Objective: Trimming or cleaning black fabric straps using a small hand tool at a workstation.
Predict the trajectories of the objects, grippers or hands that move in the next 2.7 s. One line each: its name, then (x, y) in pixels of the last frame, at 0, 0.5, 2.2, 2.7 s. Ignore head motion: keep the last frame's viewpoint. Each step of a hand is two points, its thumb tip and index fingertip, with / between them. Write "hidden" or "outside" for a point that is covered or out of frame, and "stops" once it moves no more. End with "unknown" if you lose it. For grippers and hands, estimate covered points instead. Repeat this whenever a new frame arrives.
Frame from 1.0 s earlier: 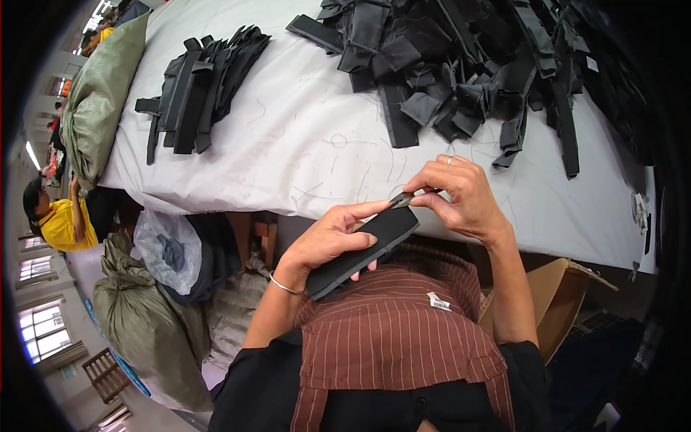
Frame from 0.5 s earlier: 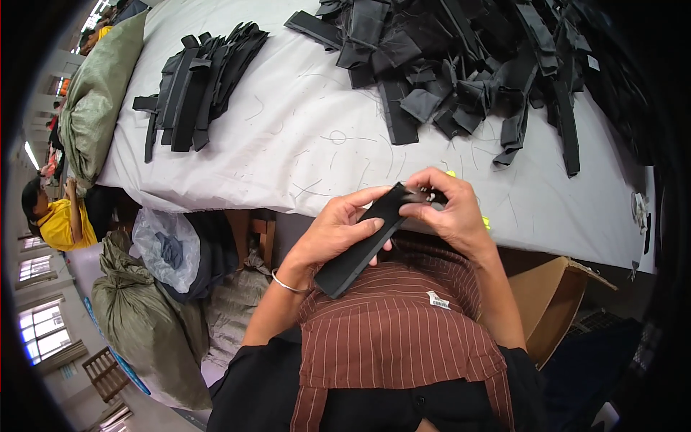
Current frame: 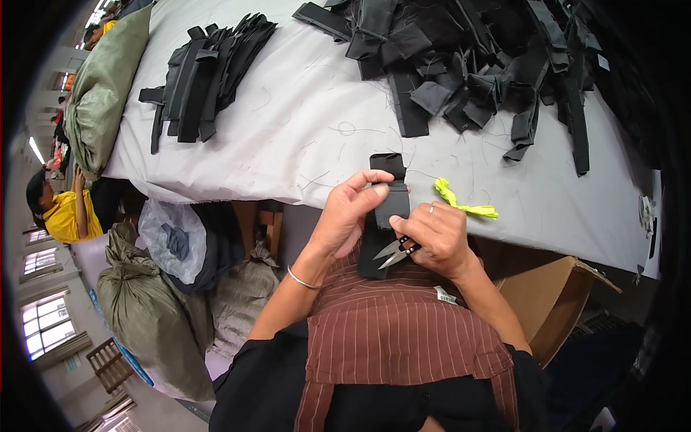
black fabric strap: (384, 216) (379, 205) (369, 219) (369, 215)
small thread snips: (399, 249) (409, 207) stops
left hand: (376, 185)/(390, 177) (385, 209)/(384, 163) (364, 217)/(374, 187) (365, 215)/(375, 185)
right hand: (406, 229)/(398, 221) (401, 210)/(404, 196) (408, 208)/(410, 204) (404, 203)/(408, 204)

